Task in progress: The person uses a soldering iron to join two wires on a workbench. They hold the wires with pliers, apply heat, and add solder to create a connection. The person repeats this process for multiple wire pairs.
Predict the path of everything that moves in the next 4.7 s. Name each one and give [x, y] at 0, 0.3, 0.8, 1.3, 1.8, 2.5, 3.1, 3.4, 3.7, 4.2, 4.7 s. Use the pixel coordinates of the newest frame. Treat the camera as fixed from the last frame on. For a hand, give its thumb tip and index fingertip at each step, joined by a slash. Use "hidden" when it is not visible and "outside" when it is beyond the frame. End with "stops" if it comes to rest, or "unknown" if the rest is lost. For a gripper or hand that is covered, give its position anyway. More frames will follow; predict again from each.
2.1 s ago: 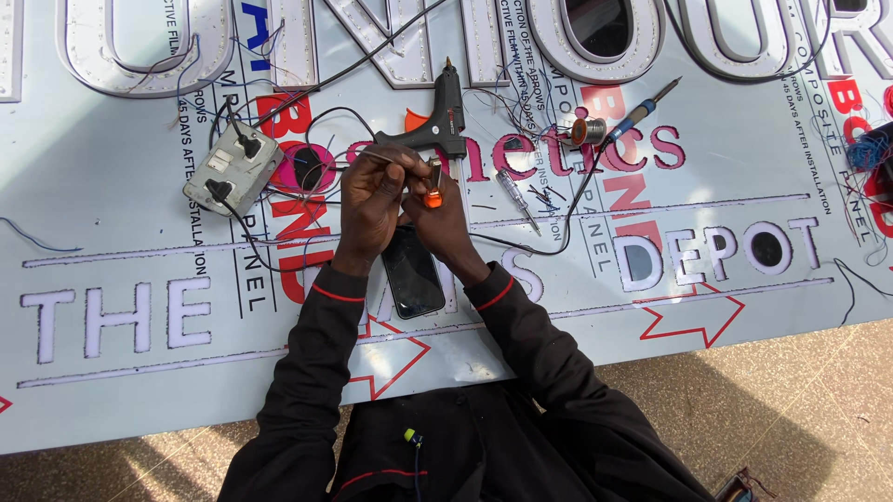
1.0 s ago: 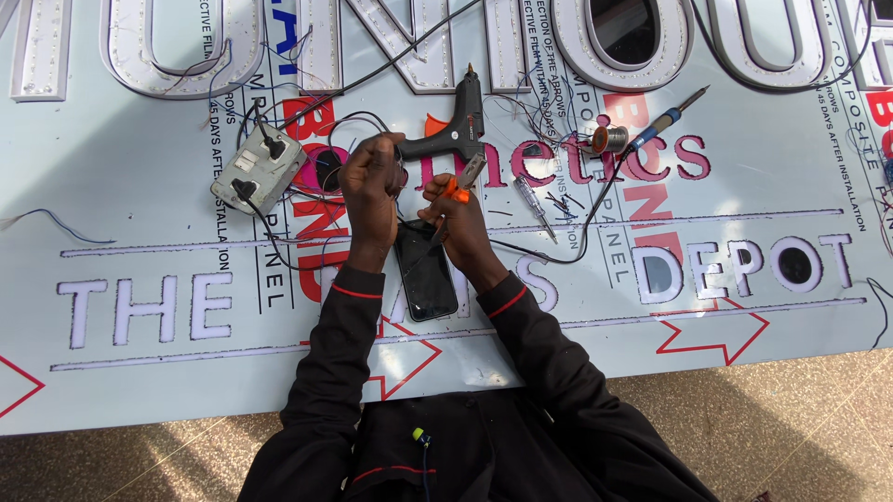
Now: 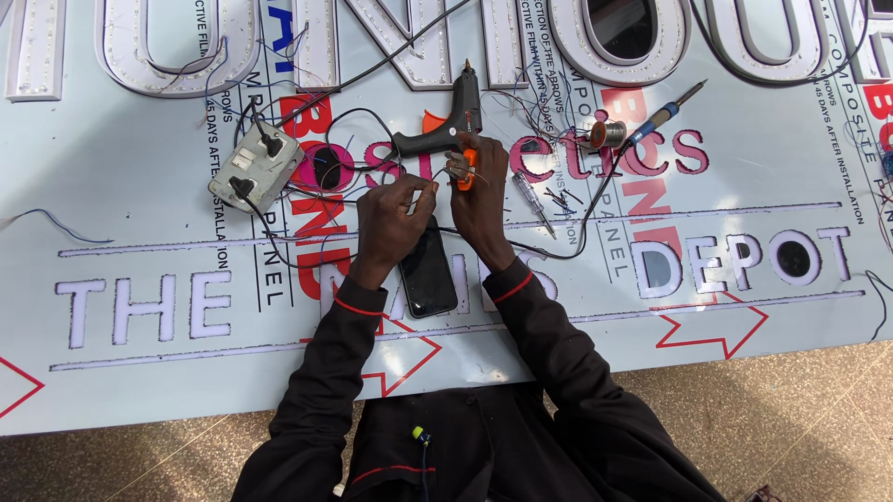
orange-handled pliers: [462, 169] [462, 169] [464, 170] [453, 181] [441, 190] [445, 194] [510, 184] [480, 180] [481, 182] [482, 191] [507, 182]
short thin wire piece: [437, 174] [436, 175] [432, 180] [431, 189] [421, 167] [392, 122] [404, 112] [431, 121] [440, 142] [425, 143] [453, 130]
left hand: [431, 182]/[431, 193] [428, 183]/[428, 193] [420, 185]/[421, 199] [434, 189]/[445, 183] [411, 166]/[428, 170] [392, 136]/[413, 148] [402, 127]/[420, 142] [428, 136]/[441, 152] [427, 146]/[445, 145] [423, 146]/[422, 151] [445, 135]/[452, 130]
right hand: [451, 162]/[457, 135] [450, 161]/[455, 145] [450, 161]/[457, 160] [432, 183]/[439, 183] [405, 205]/[416, 195] [424, 202]/[429, 198] [488, 171]/[483, 165] [445, 177]/[442, 183] [442, 185]/[441, 195] [445, 198]/[444, 205] [467, 178]/[467, 187]

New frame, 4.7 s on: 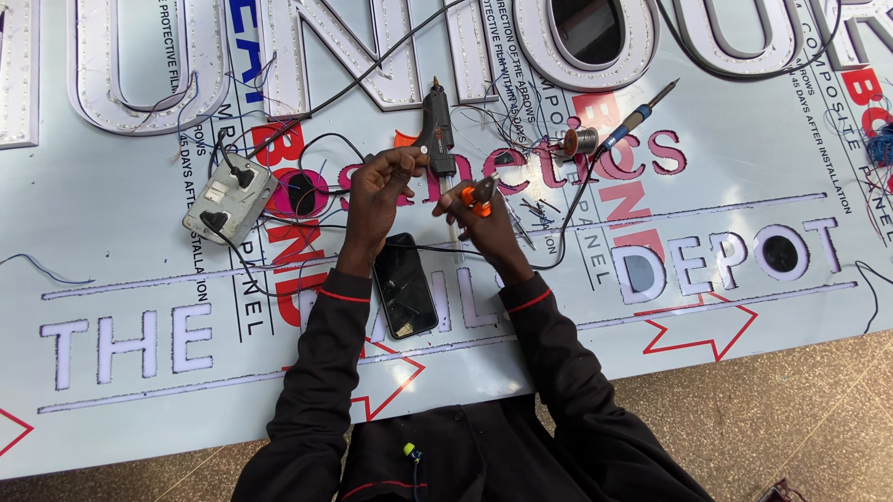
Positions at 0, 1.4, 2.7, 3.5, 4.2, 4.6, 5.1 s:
orange-handled pliers: [479, 198] [457, 208] [415, 207] [421, 208] [416, 205] [403, 202] [436, 202]
short thin wire piece: hidden hidden [386, 213] [389, 213] [390, 190] [368, 162] [295, 154]
left hand: [411, 156]/[419, 150] [336, 193]/[343, 185] [381, 210]/[386, 208] [398, 212]/[402, 213] [381, 186]/[392, 180] [358, 165]/[379, 177] [301, 161]/[323, 166]
right hand: [438, 197]/[440, 205] [440, 217]/[429, 190] [410, 190]/[407, 175] [406, 188]/[419, 190] [376, 221]/[378, 200] [378, 226]/[379, 209] [411, 198]/[426, 191]

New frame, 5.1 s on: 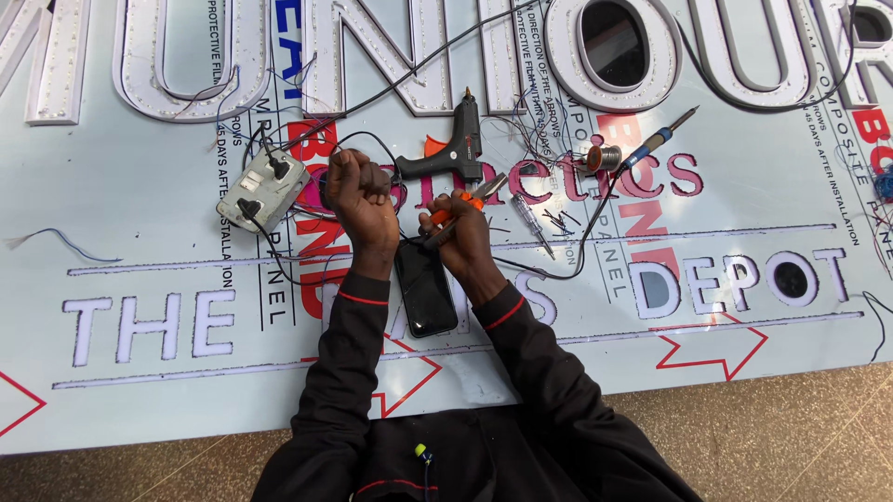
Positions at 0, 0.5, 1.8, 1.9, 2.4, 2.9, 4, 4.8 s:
orange-handled pliers: [462, 206] [472, 212] [472, 191] [471, 191] [471, 187] [472, 188] [458, 212] [441, 211]
short thin wire piece: [339, 146] [364, 153] [442, 178] [443, 178] [444, 186] [443, 188] [453, 196] [427, 191]
left hand: [344, 154]/[364, 160] [361, 159]/[383, 163] [432, 185]/[437, 186] [432, 184]/[438, 187] [434, 193]/[435, 194] [432, 195]/[433, 196] [453, 211]/[465, 212] [424, 194]/[438, 202]
right hand: [439, 200]/[453, 195] [448, 207]/[456, 195] [448, 207]/[458, 164] [449, 207]/[458, 165] [452, 196]/[466, 166] [452, 185]/[461, 180] [423, 237]/[425, 227] [403, 233]/[414, 225]

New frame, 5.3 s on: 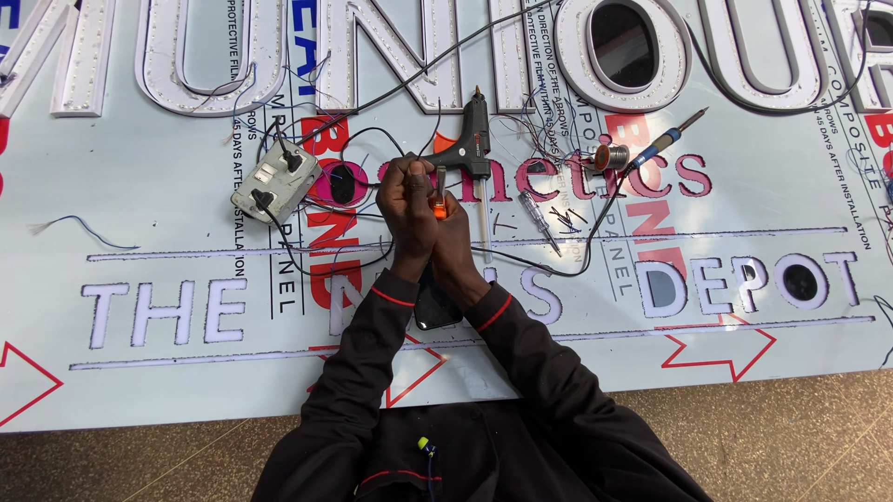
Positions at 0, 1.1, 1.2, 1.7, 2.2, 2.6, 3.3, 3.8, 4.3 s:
orange-handled pliers: [440, 202] [493, 192] [496, 191] [494, 195] [557, 183] [487, 194] [484, 191] stops
short thin wire piece: [424, 148] [388, 135] [391, 134] [395, 139] [318, 138] [376, 133] [440, 177] [432, 181] [424, 171]
left hand: [413, 164]/[433, 171] [394, 160]/[411, 161] [394, 158]/[412, 160] [391, 163]/[410, 166] [322, 151]/[341, 153] [379, 154]/[395, 155] [429, 188]/[437, 166] [427, 178]/[429, 185] [417, 170]/[416, 189]
right hand: [415, 209]/[425, 206] [473, 179]/[466, 169] [473, 176]/[471, 163] [464, 185]/[478, 182] [526, 176]/[534, 172] [455, 191]/[454, 170] [458, 182]/[453, 184] [450, 184]/[447, 187] [446, 184]/[445, 188]

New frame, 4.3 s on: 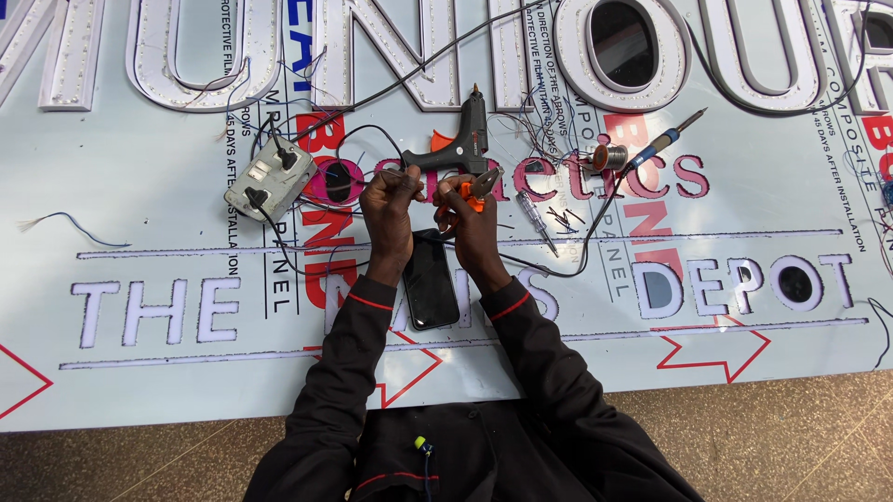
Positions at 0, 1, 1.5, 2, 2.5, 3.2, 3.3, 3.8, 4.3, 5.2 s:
orange-handled pliers: [474, 192] [481, 200] [474, 210] [589, 176] [521, 193] [503, 199] [490, 198] [480, 205] [476, 201] [457, 204]
short thin wire piece: [421, 170] [420, 158] [443, 187] [398, 178] [355, 186] [368, 169] hidden hidden hidden hidden
short thin wire piece: hidden hidden hidden hidden hidden hidden hidden hidden [428, 172] [433, 209]
left hand: [414, 169]/[413, 188] [419, 166]/[415, 188] [434, 172]/[435, 183] [384, 171]/[389, 181] [358, 189]/[356, 184] [354, 173]/[370, 167] [345, 171]/[349, 151] [367, 186]/[373, 188] [423, 172]/[431, 171] [444, 208]/[451, 208]
right hand: [443, 183]/[443, 187] [452, 184]/[453, 170] [454, 193]/[456, 196] [575, 157]/[573, 157] [500, 181]/[495, 174] [481, 201]/[478, 183] [472, 201]/[464, 183] [466, 210]/[457, 194] [460, 200]/[452, 182] [440, 186]/[460, 185]

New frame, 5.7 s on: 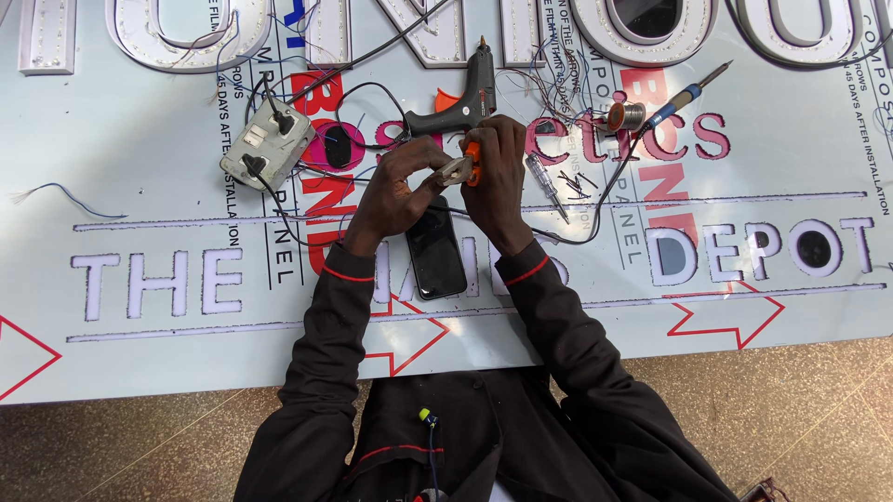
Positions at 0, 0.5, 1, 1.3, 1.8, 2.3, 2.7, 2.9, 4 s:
orange-handled pliers: [463, 167] [463, 159] [435, 166] [465, 180] [479, 165] [469, 150] [470, 145] [470, 146] [449, 165]
short thin wire piece: [440, 172] [435, 142] [406, 120] [342, 105] [405, 114] [444, 155] [450, 150] [448, 152] [430, 167]
left hand: [450, 171]/[457, 173] [436, 146]/[448, 136] [399, 121]/[417, 132] [345, 113]/[365, 118] [397, 118]/[417, 113] [438, 150]/[440, 170] [442, 165]/[435, 181] [441, 169]/[430, 182] [434, 167]/[436, 169]
right hand: [456, 144]/[466, 147] [447, 159]/[456, 151] [407, 177]/[416, 170] [441, 171]/[459, 167] [449, 186]/[458, 151] [450, 169]/[456, 126] [454, 157]/[457, 121] [451, 152]/[452, 134] [437, 165]/[434, 149]

